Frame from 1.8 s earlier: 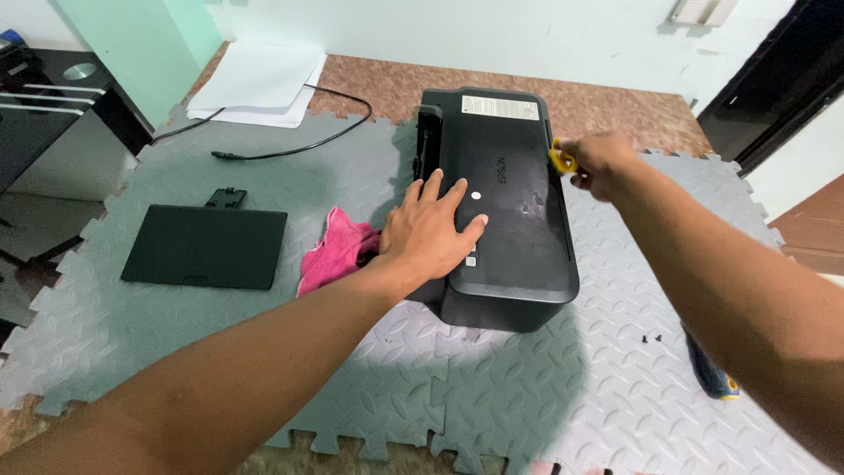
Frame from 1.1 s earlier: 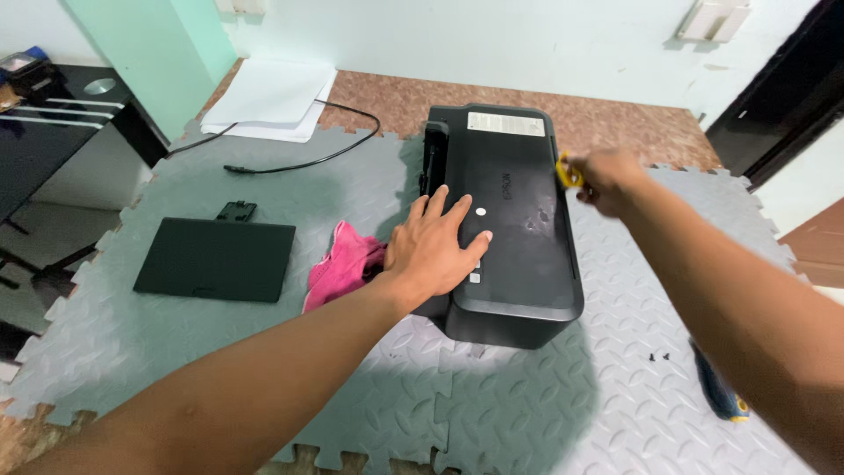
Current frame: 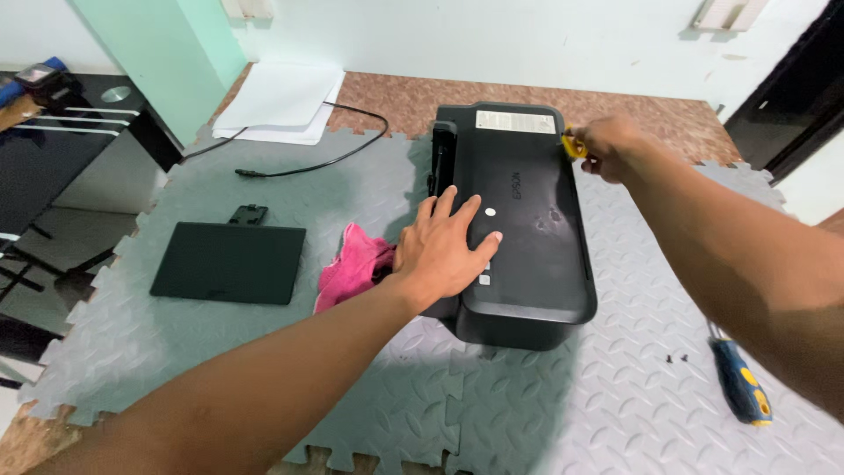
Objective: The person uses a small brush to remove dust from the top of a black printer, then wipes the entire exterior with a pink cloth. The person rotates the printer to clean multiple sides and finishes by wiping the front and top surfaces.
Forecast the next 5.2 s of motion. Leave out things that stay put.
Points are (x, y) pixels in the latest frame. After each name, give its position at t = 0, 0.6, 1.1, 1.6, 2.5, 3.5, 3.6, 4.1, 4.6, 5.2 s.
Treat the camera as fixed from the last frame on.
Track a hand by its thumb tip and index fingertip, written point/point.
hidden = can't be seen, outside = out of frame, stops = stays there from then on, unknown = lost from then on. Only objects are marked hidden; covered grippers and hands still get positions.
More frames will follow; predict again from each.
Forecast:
small yellow brush: (572, 145) (604, 266) (603, 270) (600, 256) (569, 148) (595, 233) (600, 252) (598, 263) (603, 268) (605, 268)
right hand: (571, 125)/(568, 140) (607, 246)/(596, 252) (597, 248)/(591, 264) (598, 234)/(591, 249) (569, 134)/(571, 145) (599, 215)/(587, 222) (602, 235)/(589, 242) (596, 243)/(587, 253) (609, 248)/(594, 261) (610, 249)/(597, 263)

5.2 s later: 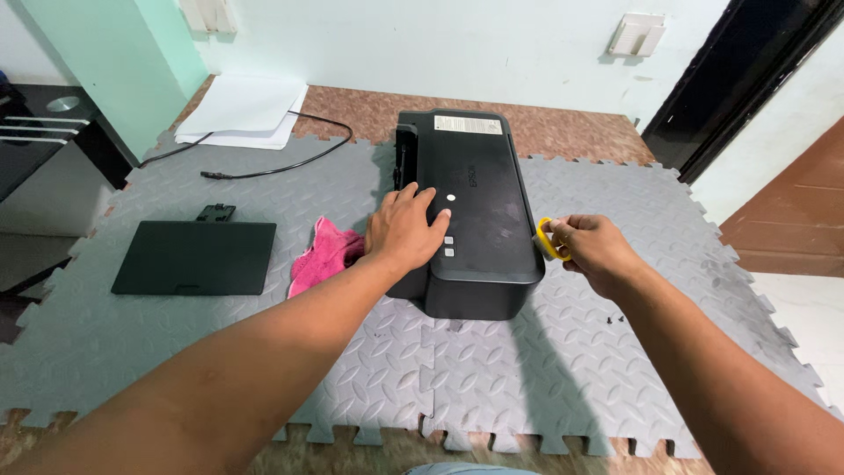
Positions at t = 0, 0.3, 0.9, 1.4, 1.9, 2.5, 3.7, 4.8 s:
small yellow brush: (549, 239) (549, 239) (538, 223) (525, 176) (514, 142) (522, 158) (521, 149) (524, 161)
right hand: (551, 222)/(543, 235) (551, 220)/(541, 234) (540, 206)/(539, 220) (526, 162)/(528, 174) (516, 132)/(519, 145) (523, 148)/(526, 157) (516, 138)/(519, 151) (522, 149)/(524, 159)

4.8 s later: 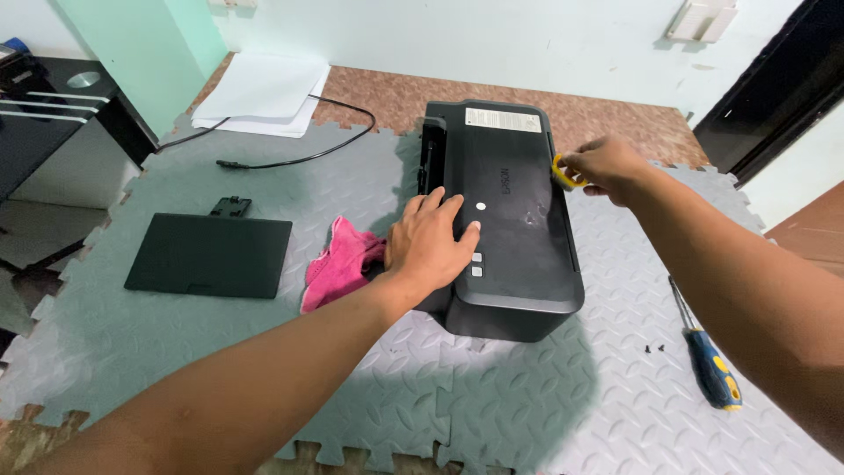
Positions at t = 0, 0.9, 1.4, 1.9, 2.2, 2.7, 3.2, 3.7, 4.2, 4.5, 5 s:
small yellow brush: (566, 173) (564, 172) (594, 261) (671, 308) (652, 311) (653, 314) (659, 323) (673, 360) stops
pink cloth: (340, 261) (340, 261) (340, 261) (340, 261) (340, 261) (340, 261) (354, 264) (367, 257) (473, 308) (475, 301) (475, 296)
left hand: (475, 228)/(457, 198) (473, 227)/(455, 196) (475, 232)/(457, 200) (476, 231)/(456, 203) (475, 232)/(455, 205) (475, 230)/(455, 203) (367, 237)/(342, 213) (368, 228)/(351, 235) (462, 233)/(448, 256) (458, 222)/(461, 232) (436, 259)/(445, 260)
right hand: (563, 158)/(564, 168) (564, 157)/(563, 166) (596, 235)/(584, 245) (671, 290)/(668, 295) (664, 301)/(661, 296) (656, 298)/(661, 301) (649, 286)/(651, 288) (595, 243)/(588, 250) (530, 289)/(474, 214) (497, 277)/(483, 270) (545, 209)/(522, 218)

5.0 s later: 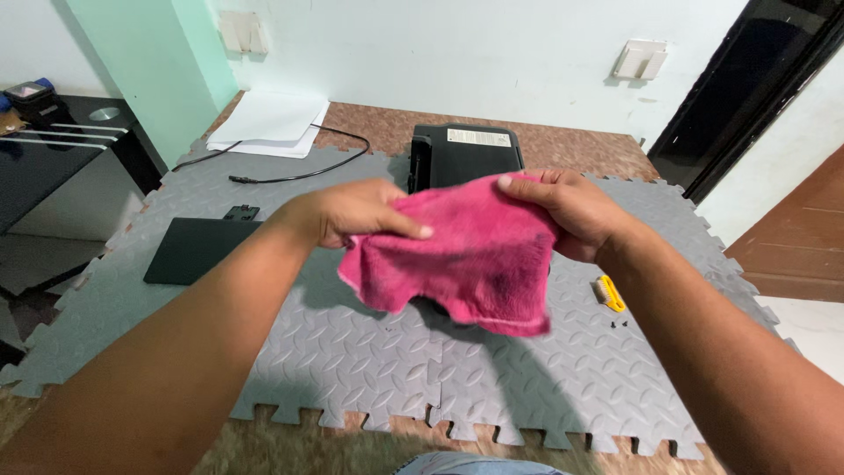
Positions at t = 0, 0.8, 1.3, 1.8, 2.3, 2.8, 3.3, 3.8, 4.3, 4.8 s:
pink cloth: (458, 251) (438, 255) (468, 213) (472, 223) (472, 215) (458, 192) (465, 198) (467, 217) (453, 195) (457, 271)
left hand: (427, 221)/(434, 228) (430, 233)/(451, 213) (394, 182)/(417, 191) (380, 189)/(392, 199) (376, 176)/(381, 168) (354, 112)/(370, 133) (365, 133)/(361, 168) (472, 144)/(468, 164) (452, 142)/(459, 136) (440, 230)/(436, 202)
right hand: (506, 181)/(491, 193) (465, 204)/(459, 222) (542, 132)/(525, 147) (565, 152)/(549, 160) (584, 150)/(579, 158) (584, 125)/(579, 150) (577, 143)/(573, 165) (484, 159)/(479, 161) (502, 139)/(494, 95) (455, 234)/(468, 234)

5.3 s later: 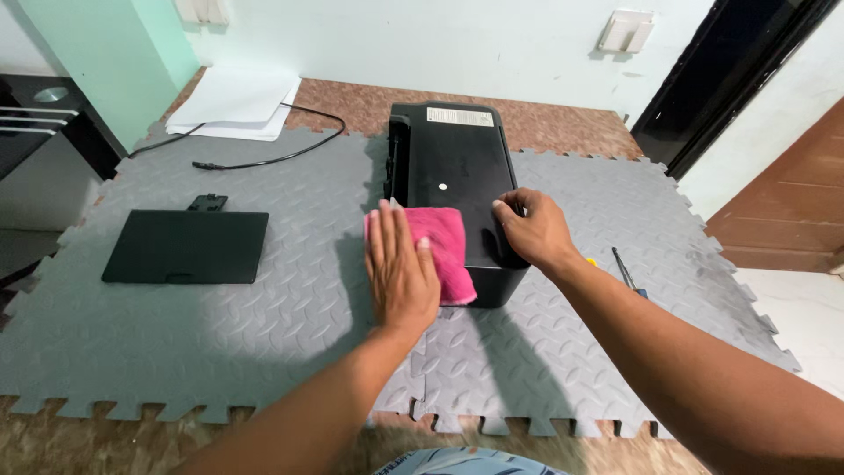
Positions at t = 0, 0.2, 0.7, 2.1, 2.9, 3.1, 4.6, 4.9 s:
pink cloth: (429, 253) (410, 245) (403, 239) (405, 255) (428, 243) (427, 234) (485, 235) (449, 237)
left hand: (424, 239)/(395, 205) (385, 231)/(358, 212) (389, 216)/(376, 225) (402, 243)/(376, 228) (458, 219)/(447, 194) (455, 205)/(435, 181) (401, 205)/(387, 203) (404, 202)/(392, 211)
right hand: (498, 206)/(504, 206) (493, 215)/(501, 206) (490, 221)/(500, 205) (489, 220)/(500, 204) (492, 221)/(501, 206) (493, 223)/(503, 207) (497, 222)/(496, 206) (434, 250)/(450, 208)

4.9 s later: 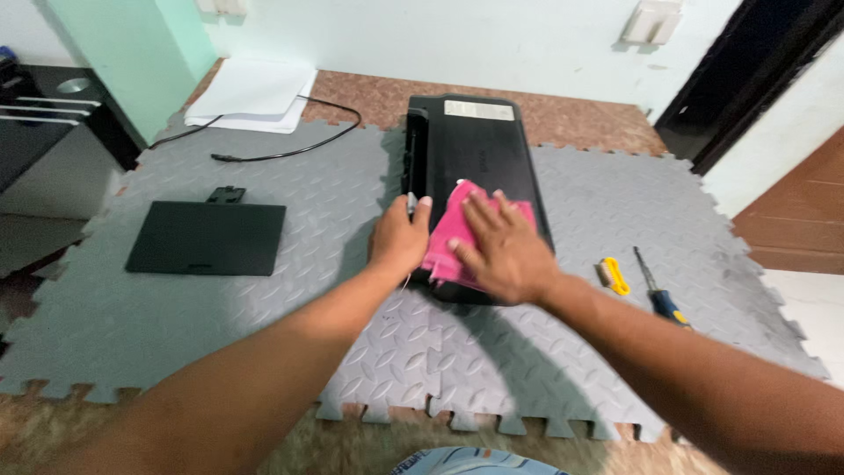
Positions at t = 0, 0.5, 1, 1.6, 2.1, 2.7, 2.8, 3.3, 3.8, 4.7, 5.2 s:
pink cloth: (472, 235) (494, 221) (527, 225) (526, 223) (519, 208) (514, 161) (518, 165) (529, 234) (488, 243) (520, 178) (512, 143)
left hand: (426, 199)/(413, 208) (440, 211)/(412, 203) (438, 208)/(413, 201) (436, 208)/(409, 198) (437, 209)/(410, 198) (438, 208)/(409, 197) (437, 207)/(410, 196) (436, 207)/(410, 197) (415, 202)/(407, 193) stops
right hand: (457, 248)/(473, 206) (478, 225)/(502, 189) (544, 205)/(533, 217) (540, 201)/(537, 226) (479, 230)/(510, 187) (494, 163)/(519, 139) (494, 178)/(512, 150) (517, 267)/(505, 218) (477, 282)/(460, 236) (507, 185)/(518, 158) (501, 146)/(517, 125)

